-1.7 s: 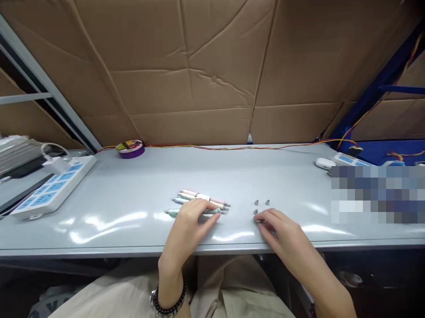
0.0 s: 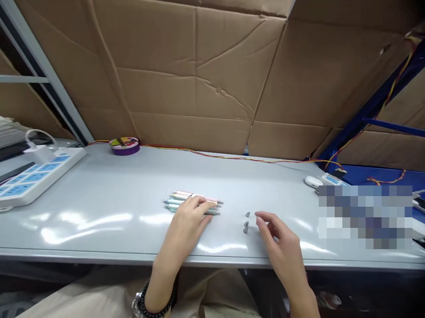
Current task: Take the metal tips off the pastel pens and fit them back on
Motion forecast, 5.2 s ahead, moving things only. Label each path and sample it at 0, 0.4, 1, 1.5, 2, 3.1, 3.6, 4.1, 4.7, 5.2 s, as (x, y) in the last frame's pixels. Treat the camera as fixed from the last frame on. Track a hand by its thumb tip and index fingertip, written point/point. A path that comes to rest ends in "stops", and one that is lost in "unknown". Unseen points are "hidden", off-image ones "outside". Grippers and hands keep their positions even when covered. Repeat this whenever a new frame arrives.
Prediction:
green pastel pen: (193, 210) (195, 210) (192, 211) (186, 221) (188, 242) (191, 245) (191, 247) (191, 251) stops
metal pen tip: (245, 231) (245, 229) (246, 228) (246, 226) (228, 235) (224, 238) (223, 239) (224, 244) (225, 244) hidden
left hand: (210, 213)/(220, 206) (185, 213)/(188, 206) (177, 214)/(177, 206) (170, 222)/(171, 223) (166, 247)/(165, 246) (168, 251)/(167, 251) stops
right hand: (259, 220)/(254, 218) (246, 227)/(244, 225) (246, 230)/(244, 234) (251, 232)/(246, 228) (232, 237)/(230, 236) (228, 239)/(222, 238) (227, 240)/(218, 239) (224, 240)/(225, 257) (222, 243)/(220, 248) (223, 242)/(226, 259)

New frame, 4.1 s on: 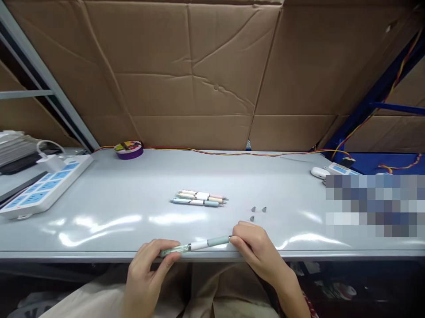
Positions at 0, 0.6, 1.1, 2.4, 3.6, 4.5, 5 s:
green pastel pen: (198, 246) (197, 246) (198, 248) (192, 266) (193, 218) (192, 213) (192, 213)
metal pen tip: (231, 238) (232, 239) hidden hidden (219, 221) (216, 218) (216, 218)
left hand: (178, 249)/(176, 250) (176, 248)/(176, 249) (175, 249)/(176, 250) (182, 269)/(167, 265) (159, 219)/(154, 208) (203, 223)/(207, 220) (196, 224)/(194, 210)
right hand: (231, 234)/(233, 251) (230, 237)/(227, 243) (230, 237)/(234, 253) (229, 246)/(237, 259) (219, 222)/(214, 218) (219, 209)/(215, 211) (229, 210)/(222, 213)

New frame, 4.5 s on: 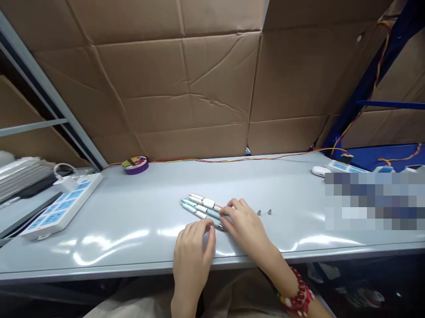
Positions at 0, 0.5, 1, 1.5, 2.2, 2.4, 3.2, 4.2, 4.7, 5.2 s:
blue pastel pen: (203, 209) (206, 210) (210, 236) (208, 233) (207, 234) (208, 236) (210, 238) stops
metal pen tip: (258, 221) (258, 221) (256, 222) (254, 222) (239, 235) (241, 235) (244, 237) stops
left hand: (211, 230)/(215, 227) (204, 230)/(201, 217) (215, 238)/(217, 235) (211, 235)/(212, 231) (215, 236)/(215, 232) (217, 237)/(217, 233) (219, 239)/(220, 235) stops
right hand: (225, 215)/(221, 217) (234, 215)/(229, 219) (254, 224)/(247, 218) (257, 224)/(255, 224) (243, 240)/(239, 236) (245, 240)/(242, 234) (244, 236)/(245, 248) (241, 243)/(238, 244) (243, 244)/(238, 238) (239, 247)/(238, 223)

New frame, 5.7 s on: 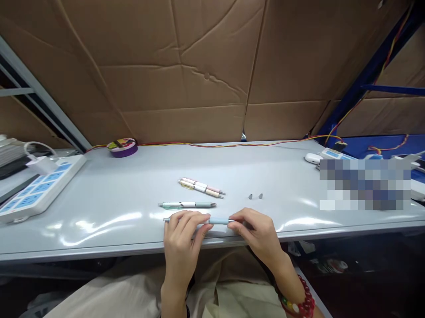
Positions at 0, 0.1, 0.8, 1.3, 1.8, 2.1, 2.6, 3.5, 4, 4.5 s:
blue pastel pen: (200, 221) (200, 222) (199, 220) (200, 224) (196, 230) (186, 239) (151, 246) (188, 221) (193, 206) (193, 206)
metal pen tip: (230, 221) (231, 221) (231, 219) hidden hidden hidden (187, 237) (208, 215) (218, 204) (218, 204)
left hand: (206, 223)/(209, 219) (207, 223)/(210, 219) (206, 221)/(208, 217) (207, 226)/(211, 223) (183, 236)/(160, 229) (135, 238)/(164, 226) (106, 252)/(123, 259) (113, 256)/(127, 218) (150, 246)/(158, 242) (201, 230)/(208, 225)
right hand: (229, 221)/(230, 227) (231, 219)/(235, 235) (234, 220)/(229, 215) (229, 232)/(225, 224) (225, 238)/(234, 246) (220, 242)/(222, 239) (237, 244)/(222, 222) (218, 225)/(209, 220) (223, 195)/(219, 197) (220, 196)/(217, 198)

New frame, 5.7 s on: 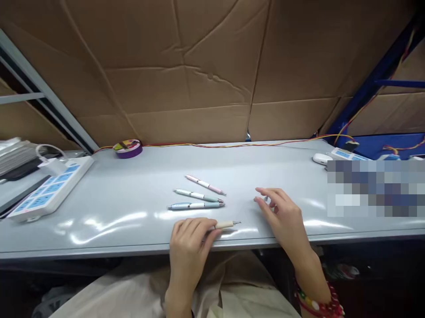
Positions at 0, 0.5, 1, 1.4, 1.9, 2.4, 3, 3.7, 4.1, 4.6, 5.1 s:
metal pen tip: (256, 199) (256, 199) (256, 199) (256, 199) (256, 199) (258, 200) (248, 215) (241, 222) stops

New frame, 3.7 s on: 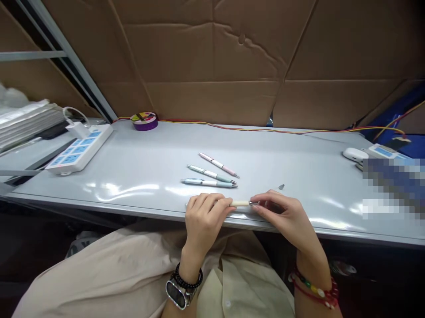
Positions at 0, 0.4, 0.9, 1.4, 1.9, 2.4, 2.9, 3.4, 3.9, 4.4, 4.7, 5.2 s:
cream pastel pen: (220, 204) (219, 204) (219, 204) (219, 204) (219, 204) (219, 204) (221, 205) (220, 205) (220, 207) (227, 207) (222, 198) (186, 199)
metal pen tip: (252, 203) (250, 202) (250, 204) (250, 204) (250, 203) (250, 204) (252, 206) (251, 204) (257, 207) (265, 210) (245, 205) (217, 199)
left hand: (232, 204)/(231, 202) (232, 205)/(230, 203) (232, 204)/(229, 203) (232, 204)/(230, 203) (233, 205)/(230, 203) (232, 205)/(229, 203) (233, 206)/(231, 204) (233, 206)/(231, 204) (233, 209)/(233, 207) (194, 196)/(191, 181) (173, 186)/(199, 199) (151, 197)/(155, 204)
right hand: (253, 206)/(250, 204) (253, 202)/(248, 205) (254, 206)/(248, 205) (253, 206)/(248, 205) (251, 207)/(248, 201) (253, 204)/(250, 206) (254, 202)/(254, 210) (251, 202)/(251, 208) (248, 206)/(251, 214) (261, 210)/(259, 211) (250, 205)/(247, 199) (258, 195)/(251, 190)

